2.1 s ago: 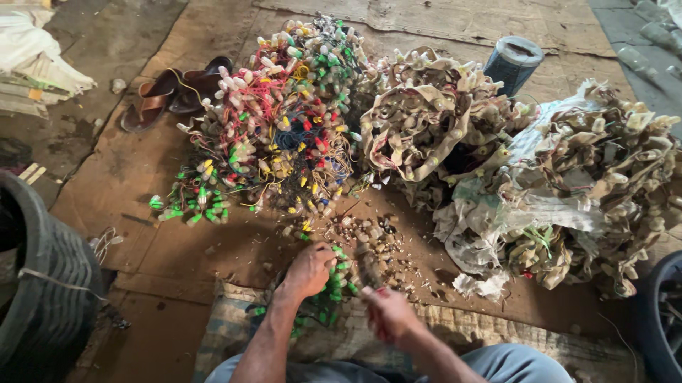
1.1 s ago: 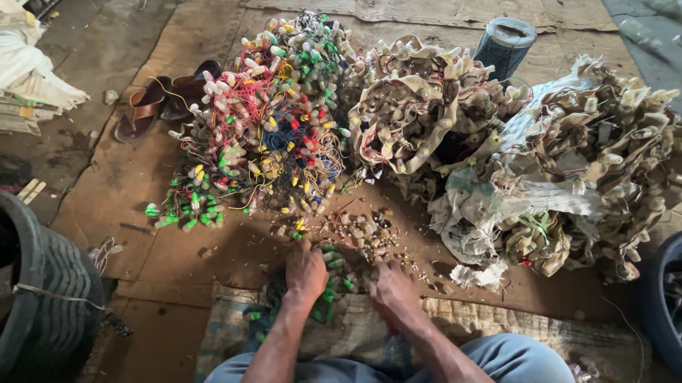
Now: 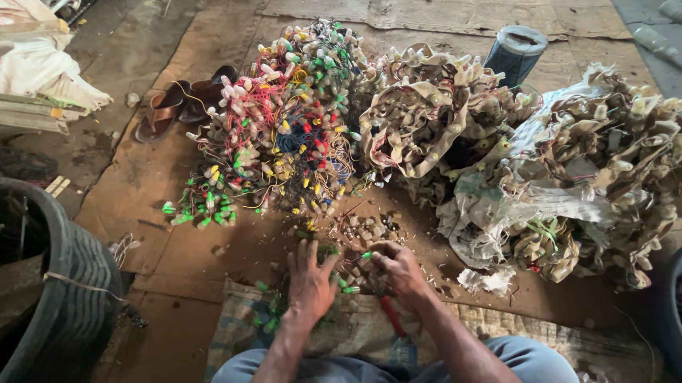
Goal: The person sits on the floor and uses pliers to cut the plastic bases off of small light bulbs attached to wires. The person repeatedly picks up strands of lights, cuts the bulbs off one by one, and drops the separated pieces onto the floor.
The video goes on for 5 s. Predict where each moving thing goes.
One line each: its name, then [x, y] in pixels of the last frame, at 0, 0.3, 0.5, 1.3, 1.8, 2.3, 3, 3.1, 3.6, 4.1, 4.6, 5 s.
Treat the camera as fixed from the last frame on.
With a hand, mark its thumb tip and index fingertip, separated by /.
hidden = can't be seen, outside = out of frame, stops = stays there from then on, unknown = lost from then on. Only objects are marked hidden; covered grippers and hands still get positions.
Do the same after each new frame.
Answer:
red-handled pliers: [386, 302] [386, 302] [386, 302] [386, 302] [386, 302] [386, 302] [380, 289] [373, 271] [360, 287] [357, 285] [358, 282] [365, 272]
left hand: [339, 278]/[338, 252] [356, 274]/[354, 265] [351, 269]/[348, 266] [346, 275]/[347, 269] [343, 275]/[345, 265] [351, 269]/[354, 257] [339, 250]/[337, 248] [336, 247]/[335, 245] [333, 247]/[319, 229] [332, 250]/[327, 231] [336, 259]/[336, 229] [336, 254]/[333, 234]
right hand: [373, 254]/[367, 251] [362, 260]/[359, 265] [364, 268]/[359, 259] [373, 268]/[366, 268] [363, 265]/[359, 262] [362, 263]/[359, 259] [390, 303]/[391, 302] [383, 297]/[379, 286] [381, 317]/[376, 303] [383, 311]/[375, 300] [381, 307]/[378, 297] [372, 291]/[372, 295]

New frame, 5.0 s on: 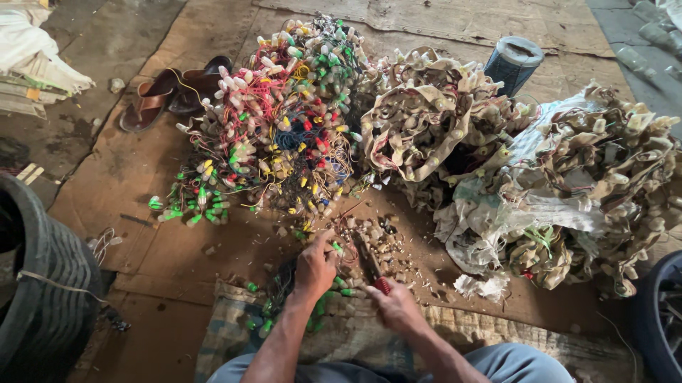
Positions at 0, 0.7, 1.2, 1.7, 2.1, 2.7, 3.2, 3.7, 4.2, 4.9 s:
red-handled pliers: [373, 272] [407, 279] [422, 312] stops
left hand: [334, 252]/[332, 231] [342, 297]/[337, 289] [331, 273]/[334, 263] [330, 287]/[338, 272] [338, 281]/[339, 278] [340, 279]/[340, 276] [341, 280]/[340, 275] [339, 281]/[340, 272] [339, 282]/[345, 265] [345, 273]/[344, 268]
right hand: [369, 290]/[369, 294] [403, 297]/[407, 297] [364, 279]/[368, 271] [356, 263]/[350, 270] [352, 270]/[347, 272] [364, 275]/[354, 270] [368, 270]/[362, 255] [351, 275]/[348, 269] [351, 275]/[348, 271] [363, 259]/[358, 264]

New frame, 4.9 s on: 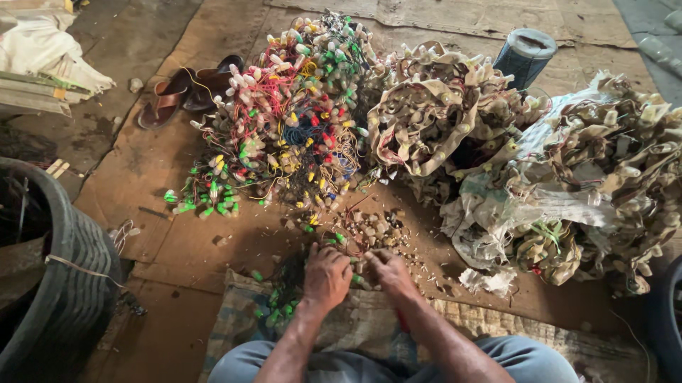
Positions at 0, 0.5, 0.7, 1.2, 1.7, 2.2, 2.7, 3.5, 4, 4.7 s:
red-handled pliers: [405, 306] [398, 302] [392, 288] [360, 282] [350, 283] [351, 281] [364, 279] [366, 269] [368, 260] [378, 251]
left hand: [349, 267]/[348, 263] [339, 257]/[336, 255] [336, 252]/[333, 251] [332, 246]/[329, 248] [328, 246]/[329, 248] [330, 248]/[331, 248] [321, 243]/[326, 244] [325, 254]/[323, 247] [321, 255]/[320, 244] [341, 278]/[348, 267]
right hand: [367, 254]/[363, 258] [405, 294]/[413, 297] [398, 303]/[400, 312] [370, 301]/[365, 303] [359, 302]/[365, 304] [360, 298]/[369, 296] [362, 282]/[363, 294] [361, 294]/[362, 282] [354, 278]/[358, 266] [356, 268]/[362, 262]

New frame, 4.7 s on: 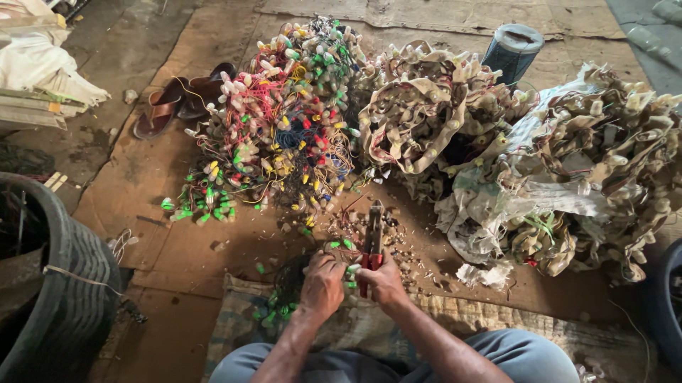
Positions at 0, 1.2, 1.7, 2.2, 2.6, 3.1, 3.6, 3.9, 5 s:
red-handled pliers: [373, 248] [384, 273] [392, 305] [392, 305] [392, 305] [392, 305] [392, 305] [383, 271] [357, 276]
left hand: [339, 277]/[345, 266] [343, 271]/[340, 260] [340, 272]/[343, 262] [340, 271]/[342, 259] [334, 270]/[338, 260] [334, 264]/[336, 258] [345, 261]/[343, 259] [336, 252]/[335, 244] [331, 248]/[330, 244]
right hand: [353, 266]/[359, 260] [366, 276]/[382, 277] [360, 266]/[359, 267] [372, 269]/[366, 261] [357, 266]/[353, 263] [371, 259]/[363, 260] [376, 271]/[378, 271] [378, 278]/[386, 282] [367, 297]/[368, 291]

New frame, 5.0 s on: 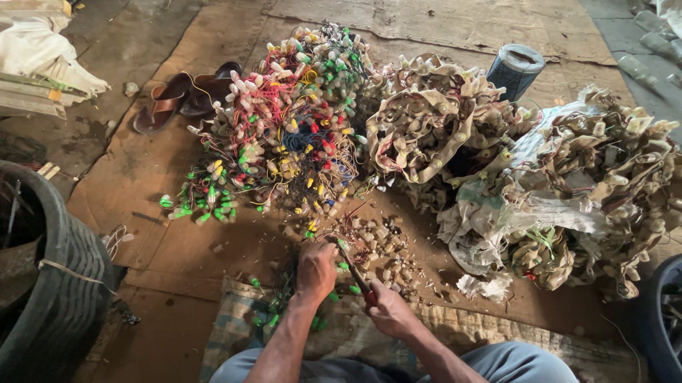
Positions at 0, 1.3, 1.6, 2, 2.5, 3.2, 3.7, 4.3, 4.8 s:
red-handled pliers: [360, 282] [403, 298] [406, 314] [406, 314] [406, 314] [406, 314] [406, 314] [406, 314] [394, 308]
bunch of green string lights: [299, 292] [313, 289] [317, 288] [300, 294] [306, 296] [307, 295] [299, 294] [299, 296] [293, 300]
left hand: [335, 253]/[335, 249] [317, 240]/[317, 236] [332, 248]/[328, 238] [343, 277]/[348, 261] [343, 287]/[350, 275] [345, 281]/[345, 278] [335, 275]/[342, 264] [350, 275]/[352, 264] [341, 264]/[339, 260]
right hand: [368, 304]/[370, 298] [373, 279]/[371, 267] [347, 264]/[349, 257] [357, 265]/[351, 270] [362, 274]/[356, 269] [376, 277]/[368, 268] [363, 264]/[359, 263] [362, 262]/[358, 261] [401, 296]/[408, 291]

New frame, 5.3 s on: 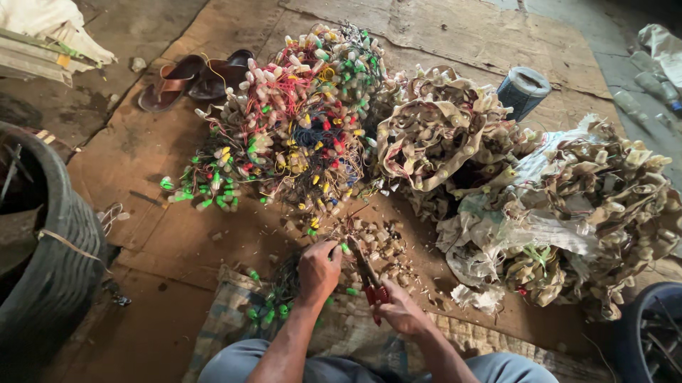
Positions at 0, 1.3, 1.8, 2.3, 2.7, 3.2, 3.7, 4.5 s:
red-handled pliers: [369, 279] [367, 277] [384, 279] [401, 299] stops
left hand: [339, 248]/[336, 243] [336, 243]/[337, 245] [320, 236]/[320, 232] [323, 237]/[322, 235] [355, 272]/[356, 256] [344, 265]/[350, 256] [341, 268]/[348, 257] [339, 267]/[345, 257]
right hand: [370, 309]/[370, 295] [354, 288]/[354, 304] [375, 290]/[379, 298] [338, 286]/[331, 265] [360, 254]/[357, 263] [360, 259]/[356, 254] stops

